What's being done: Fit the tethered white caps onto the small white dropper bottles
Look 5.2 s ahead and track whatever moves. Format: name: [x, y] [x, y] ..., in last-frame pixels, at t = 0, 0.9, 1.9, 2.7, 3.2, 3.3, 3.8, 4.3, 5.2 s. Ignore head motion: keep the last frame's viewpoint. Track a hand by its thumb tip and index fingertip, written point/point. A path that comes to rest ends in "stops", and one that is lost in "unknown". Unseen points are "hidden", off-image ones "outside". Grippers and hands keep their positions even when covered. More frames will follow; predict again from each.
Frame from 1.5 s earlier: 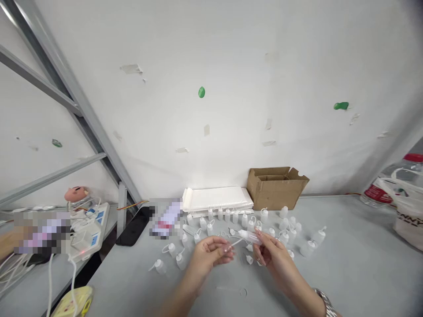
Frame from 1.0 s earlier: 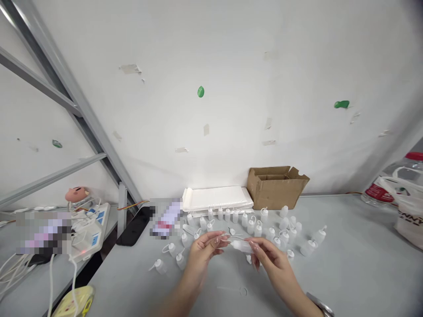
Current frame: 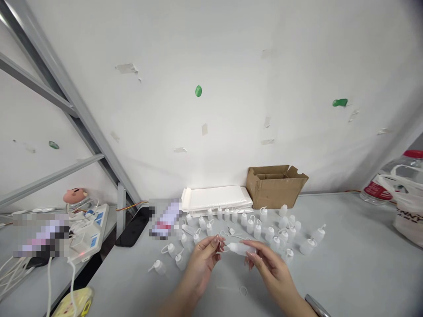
small white dropper bottle: [239, 249] [237, 251] [235, 254] [233, 257] [238, 244] [238, 246] [276, 252] [342, 244] [334, 241]
left hand: [219, 236]/[222, 241] [220, 237]/[221, 241] [221, 239]/[221, 242] [224, 242]/[225, 250] [215, 232]/[220, 242] [217, 233]/[220, 243] [229, 244]/[231, 249] [227, 235]/[227, 232] [219, 246]/[226, 246]
right hand: [250, 252]/[241, 245] [245, 256]/[239, 246] [243, 266]/[238, 252] [241, 270]/[236, 255] [247, 242]/[242, 250] [247, 243]/[241, 250] [280, 257]/[274, 249] [333, 241]/[340, 246] [248, 272]/[247, 273]

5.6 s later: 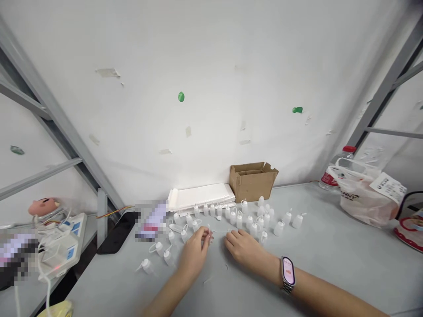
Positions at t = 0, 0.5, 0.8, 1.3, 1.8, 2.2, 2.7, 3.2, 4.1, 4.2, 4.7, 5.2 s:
small white dropper bottle: [260, 203] [260, 203] [251, 221] [227, 265] [221, 249] [220, 250] [223, 248] [221, 248] [218, 244] stops
thin white cap tether: [208, 232] [208, 239] [207, 241] [199, 236] [201, 234] [203, 238] [212, 258] [207, 258] [205, 253] [205, 255] [215, 258] [220, 253]
left hand: [210, 234]/[213, 236] [212, 237]/[210, 242] [210, 234]/[207, 241] [198, 231]/[198, 235] [199, 231]/[198, 234] [202, 235]/[202, 236] [198, 237]/[214, 243] [215, 238]/[211, 234] [210, 234]/[213, 234] [211, 235]/[215, 235] stops
right hand: [232, 245]/[229, 246] [259, 190]/[260, 192] unknown

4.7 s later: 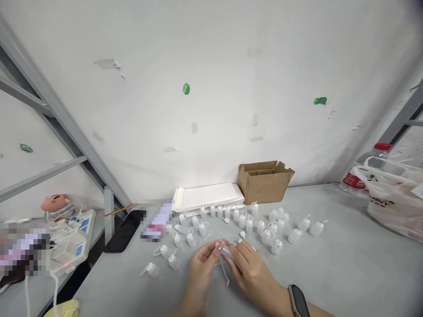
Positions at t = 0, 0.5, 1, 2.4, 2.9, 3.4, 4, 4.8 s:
thin white cap tether: [223, 269] [229, 263] [214, 258] [226, 264] [211, 270] [210, 257] [225, 269] [222, 245]
left hand: [221, 243]/[224, 242] [223, 243]/[224, 242] [216, 242]/[223, 243] [215, 241]/[222, 237] [219, 245]/[225, 238] [211, 236]/[223, 235] [221, 244]/[228, 239] [219, 241]/[228, 242]
right hand: [229, 257]/[223, 251] [229, 258]/[225, 253] [222, 258]/[224, 266] [225, 256]/[223, 253] [231, 266]/[222, 253] [226, 252]/[222, 254] [231, 261]/[225, 256] [229, 249]/[229, 268]

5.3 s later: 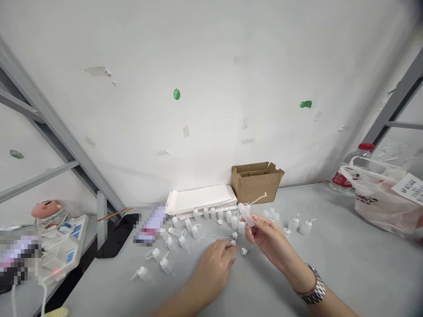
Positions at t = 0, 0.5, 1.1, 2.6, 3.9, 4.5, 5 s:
small white dropper bottle: [247, 215] [243, 216] [227, 235] [218, 250] [219, 249] [217, 253] [218, 261]
thin white cap tether: [256, 200] [253, 202] hidden [218, 234] [217, 233] [213, 246] [208, 260]
white needle-tip cap: [233, 242] [231, 238] [213, 241] [208, 244] [208, 245] [208, 246] [212, 252]
left hand: [229, 258]/[240, 249] [232, 245]/[235, 243] [216, 237]/[213, 233] [211, 241]/[214, 238] [212, 241]/[215, 243] [212, 243]/[215, 242] [213, 245]/[217, 247]
right hand: [253, 216]/[245, 224] [250, 217]/[240, 223] [230, 237]/[230, 244] [222, 247]/[223, 267] [220, 255]/[222, 253] [219, 254]/[222, 264] [220, 256]/[218, 272]

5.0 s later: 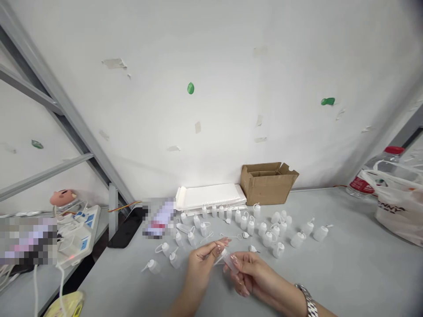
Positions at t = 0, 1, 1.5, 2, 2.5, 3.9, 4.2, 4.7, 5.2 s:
small white dropper bottle: [229, 261] [236, 244] [235, 247] [233, 250] [233, 252] [232, 254] [236, 245] [234, 248] [233, 250]
thin white cap tether: [219, 259] [216, 238] [215, 237] [216, 244] hidden [222, 260] [224, 250] [221, 253] [221, 255]
white needle-tip cap: [223, 252] [227, 238] [226, 242] [224, 247] [223, 248] [224, 250] [227, 242] [226, 245] [225, 248]
left hand: [224, 245]/[228, 247] [214, 236]/[216, 233] [212, 235]/[214, 232] [215, 245]/[217, 240] [214, 246]/[218, 243] [217, 248]/[221, 247] [219, 245]/[218, 235] [215, 237]/[219, 242] [217, 242]/[221, 248]
right hand: [232, 257]/[229, 273] [236, 250]/[235, 245] [235, 255]/[233, 247] [237, 257]/[233, 248] [236, 257]/[232, 249] [235, 260]/[232, 253] [237, 249]/[234, 245] [236, 252]/[233, 249] [236, 256]/[231, 252]

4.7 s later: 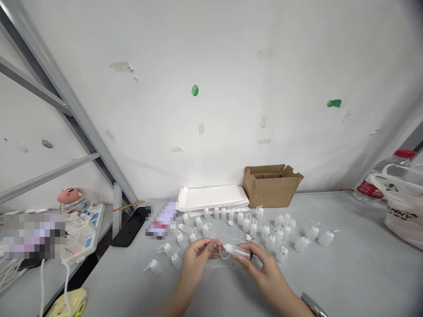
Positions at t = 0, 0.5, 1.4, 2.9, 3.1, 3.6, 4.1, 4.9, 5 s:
small white dropper bottle: [237, 251] [235, 253] [236, 252] hidden hidden hidden hidden [298, 214] [298, 214]
small white dropper bottle: [287, 218] [287, 218] [287, 218] [287, 218] [287, 218] [301, 224] [312, 228] [243, 264] [239, 259]
thin white cap tether: [224, 267] [224, 267] [224, 267] [224, 267] [224, 267] [224, 267] [228, 267] [221, 256] [221, 252]
left hand: [217, 239]/[221, 244] [219, 244]/[223, 250] [216, 242]/[220, 252] [222, 251]/[226, 244] [221, 252]/[226, 244] [221, 252]/[226, 245] [231, 270]/[232, 258] [226, 252]/[229, 253] [224, 246]/[224, 248]
right hand: [238, 254]/[235, 252] [238, 258]/[234, 254] [237, 256]/[233, 253] [295, 208]/[299, 208] [301, 209]/[301, 208] [296, 222]/[292, 222] [295, 218]/[292, 222] [235, 273]/[239, 270] [228, 265]/[233, 265]

